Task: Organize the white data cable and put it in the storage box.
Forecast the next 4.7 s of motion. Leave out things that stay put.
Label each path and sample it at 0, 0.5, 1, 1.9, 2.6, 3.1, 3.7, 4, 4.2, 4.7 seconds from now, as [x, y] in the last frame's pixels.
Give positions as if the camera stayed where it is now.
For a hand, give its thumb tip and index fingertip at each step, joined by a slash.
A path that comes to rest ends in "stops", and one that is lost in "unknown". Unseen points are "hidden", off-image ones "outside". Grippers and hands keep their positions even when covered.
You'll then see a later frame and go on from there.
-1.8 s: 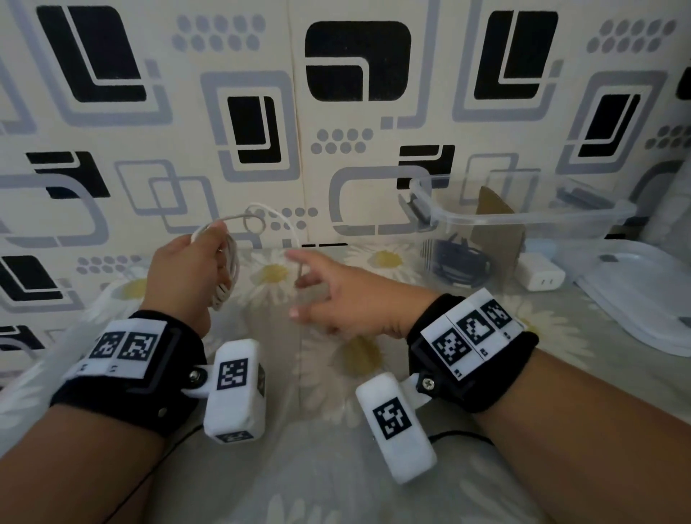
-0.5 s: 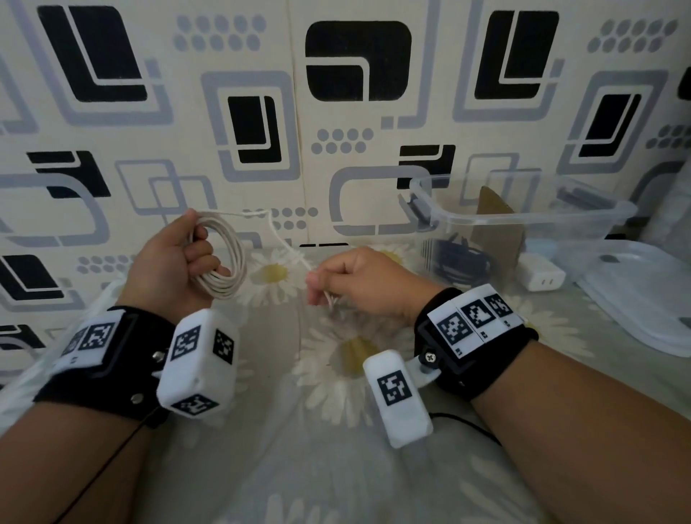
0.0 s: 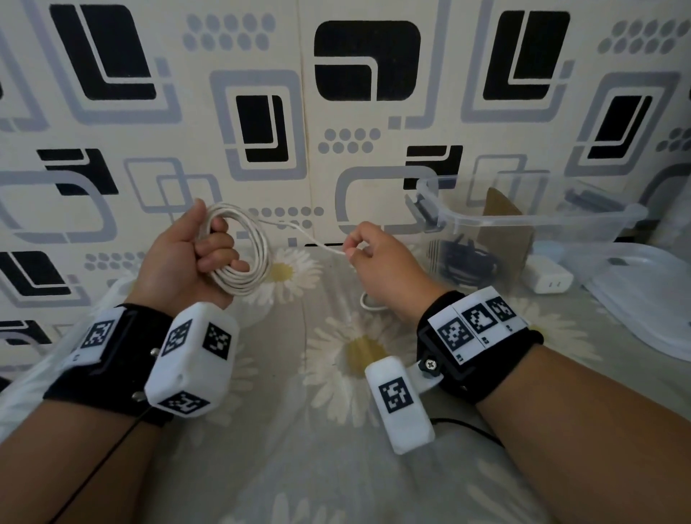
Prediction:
white data cable: [236, 248] [232, 250] [238, 245] [282, 261] [322, 284] [252, 245] [269, 272] [264, 264] [252, 246] [286, 281]
left hand: [204, 198]/[217, 225] [197, 212]/[211, 226] [200, 208]/[218, 222] [282, 232]/[299, 239] [338, 285]/[310, 302] [236, 210]/[255, 245] [259, 217]/[270, 255] [240, 204]/[257, 244] [235, 205]/[271, 228] [279, 223]/[285, 267]
right hand: [357, 246]/[344, 254] [334, 265]/[321, 273] [315, 307]/[287, 297] [298, 291]/[296, 284] [328, 227]/[335, 252] [359, 199]/[376, 238] [315, 270]/[322, 243] [358, 200]/[339, 228] [343, 239]/[335, 271] [349, 238]/[336, 182]

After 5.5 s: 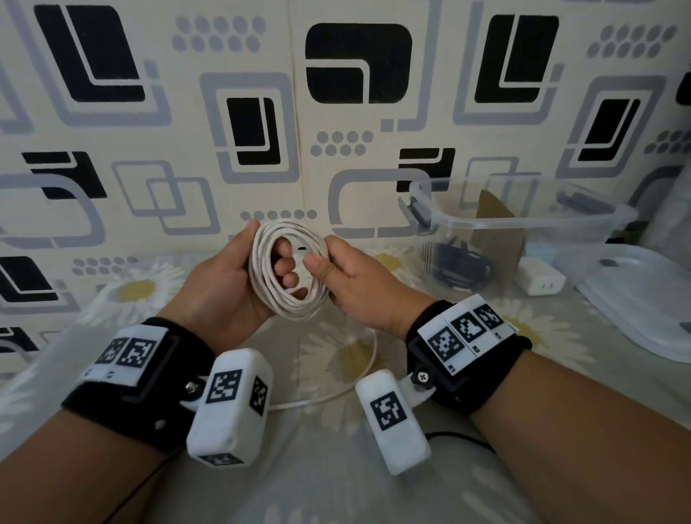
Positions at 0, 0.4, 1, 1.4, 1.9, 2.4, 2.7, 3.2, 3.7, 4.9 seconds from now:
white data cable: [289, 270] [310, 314] [273, 260] [263, 247] [287, 265] [272, 291] [293, 270] [293, 264] [284, 249] [298, 286]
left hand: [260, 218]/[292, 251] [307, 264]/[324, 269] [233, 225]/[253, 239] [217, 221]/[232, 230] [248, 225]/[256, 240] [249, 240]/[279, 249] [257, 228]/[286, 229] [253, 224]/[279, 223] [242, 217]/[264, 202] [271, 240]/[297, 240]
right hand: [303, 251]/[316, 265] [304, 291]/[319, 290] [326, 273]/[326, 281] [330, 283]/[330, 292] [385, 220]/[369, 228] [384, 223]/[369, 226] [336, 252]/[319, 256] [345, 232]/[324, 227] [324, 245]/[311, 246] [309, 282]/[304, 285]

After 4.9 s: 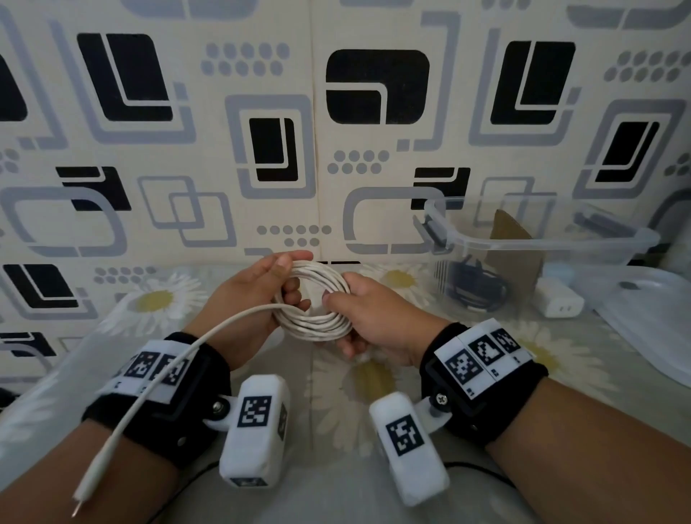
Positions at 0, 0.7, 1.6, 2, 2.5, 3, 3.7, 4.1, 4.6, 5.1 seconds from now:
white data cable: [313, 301] [334, 266] [319, 282] [316, 288] [306, 301] [307, 306] [299, 296] [293, 287] [311, 302] [325, 271]
left hand: [288, 255]/[313, 256] [264, 238]/[278, 229] [263, 301]/[298, 288] [263, 301]/[289, 290] [276, 244]/[307, 254] [302, 272]/[301, 246] [287, 258]/[293, 259] [275, 253]/[281, 255] [314, 268]/[315, 254] [310, 270]/[314, 272]
right hand: [323, 298]/[318, 301] [346, 270]/[341, 269] [335, 278]/[335, 279] [330, 288]/[333, 287] [320, 296]/[326, 298] [316, 296]/[334, 283] [331, 274]/[357, 282] [348, 263]/[348, 261] [317, 297]/[322, 272] [333, 265]/[342, 270]

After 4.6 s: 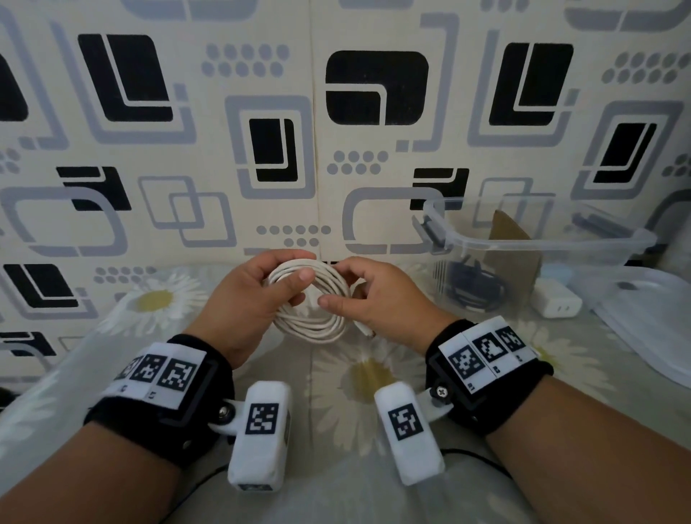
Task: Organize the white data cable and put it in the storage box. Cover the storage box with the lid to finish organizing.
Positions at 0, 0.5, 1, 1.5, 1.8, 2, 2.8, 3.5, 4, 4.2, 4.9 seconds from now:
white data cable: [311, 301] [323, 270] [316, 258] [407, 149] [557, 63] [589, 68] [536, 168] [502, 231] [532, 256] stops
clear plastic storage box: [532, 257] [532, 257] [532, 257] [532, 257] [532, 257] [532, 257] [532, 257] [514, 246] [531, 250] [528, 253] [531, 257]
left hand: [314, 268]/[315, 254] [310, 270]/[314, 272] [302, 248]/[307, 258] [347, 166]/[351, 184] [436, 111]/[431, 142] [466, 114]/[458, 144] [446, 205]/[422, 206] [445, 208]/[419, 206] [449, 209]/[422, 205] [448, 214]/[423, 204] [442, 216]/[419, 206]
right hand: [317, 297]/[321, 273] [333, 265]/[341, 270] [334, 242]/[347, 242] [385, 168]/[399, 177] [459, 120]/[473, 152] [491, 125]/[503, 160] [492, 195]/[516, 193] [481, 246]/[487, 243] [608, 179]/[609, 184] [646, 217]/[636, 218] [608, 231]/[629, 242]

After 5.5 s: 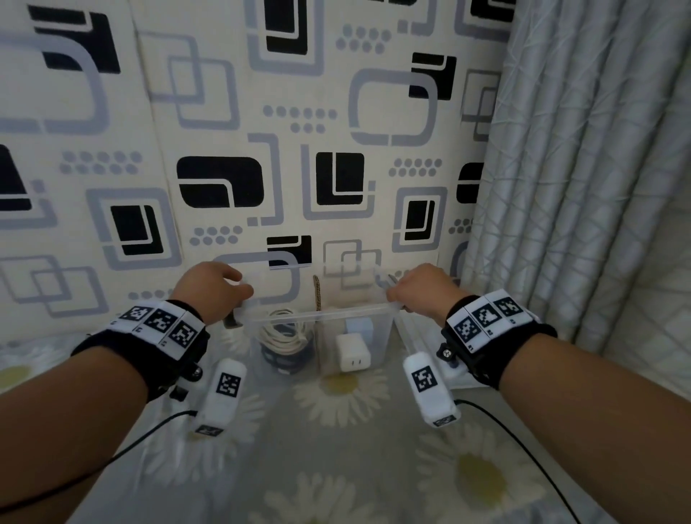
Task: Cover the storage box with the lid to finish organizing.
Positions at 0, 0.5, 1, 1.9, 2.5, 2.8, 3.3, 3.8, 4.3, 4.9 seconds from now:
clear plastic storage box: [317, 324] [321, 340] stops
white lid with gray handle: [437, 348] [437, 348] [448, 340] [459, 234] [347, 204] [313, 213] [308, 271] [312, 288] [313, 294] [314, 297]
left hand: [248, 284]/[238, 277] [267, 275]/[258, 269] [385, 271]/[389, 273] [371, 225]/[365, 213] [303, 202]/[269, 199] [273, 206]/[234, 211] [237, 261]/[233, 278] [241, 286]/[222, 306] [248, 290]/[223, 312] [249, 293]/[225, 310]
right hand: [388, 297]/[400, 302] [419, 289]/[420, 300] [446, 394]/[449, 377] [485, 193]/[490, 186] [427, 162]/[432, 160] [380, 205]/[398, 190] [366, 258]/[376, 266] [367, 274]/[385, 283] [367, 280]/[382, 287] [366, 283]/[379, 286]

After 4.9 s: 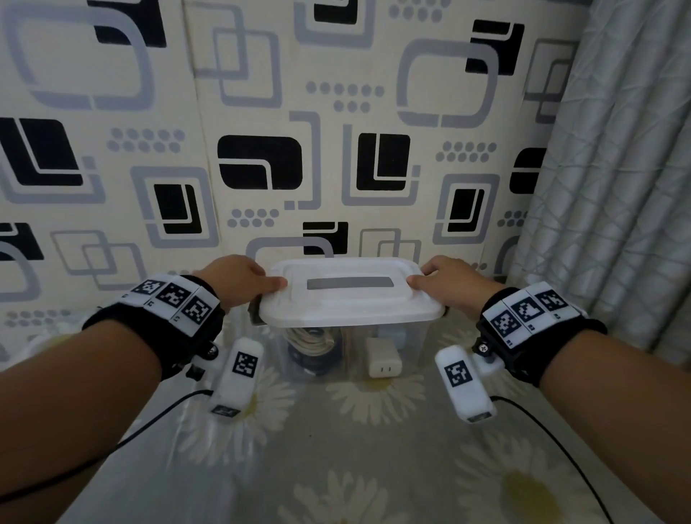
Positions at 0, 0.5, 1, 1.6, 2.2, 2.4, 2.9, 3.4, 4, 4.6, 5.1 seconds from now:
clear plastic storage box: [350, 341] [350, 341] [350, 341] [350, 341] [350, 341] [350, 341] [348, 346] [346, 352] [289, 344] [162, 328] [136, 322]
white lid with gray handle: [351, 287] [351, 287] [351, 286] [351, 283] [354, 284] [353, 284] [347, 287] [348, 290] [294, 282] [167, 272] [140, 271]
left hand: [284, 278]/[260, 294] [283, 280]/[266, 302] [282, 278]/[265, 302] [396, 293]/[395, 277] [396, 296]/[397, 278] [395, 292]/[396, 277] [284, 255]/[264, 243] [294, 298]/[291, 314] [234, 296]/[239, 308] [86, 282]/[104, 305] [59, 282]/[80, 294]
right hand: [407, 275]/[420, 279] [409, 278]/[426, 295] [410, 276]/[428, 291] [411, 282]/[421, 295] [424, 285]/[428, 294] [420, 280]/[426, 288] [420, 279]/[420, 292] [414, 299]/[409, 309] [363, 288]/[358, 303] [224, 275]/[232, 297] [183, 270]/[198, 288]

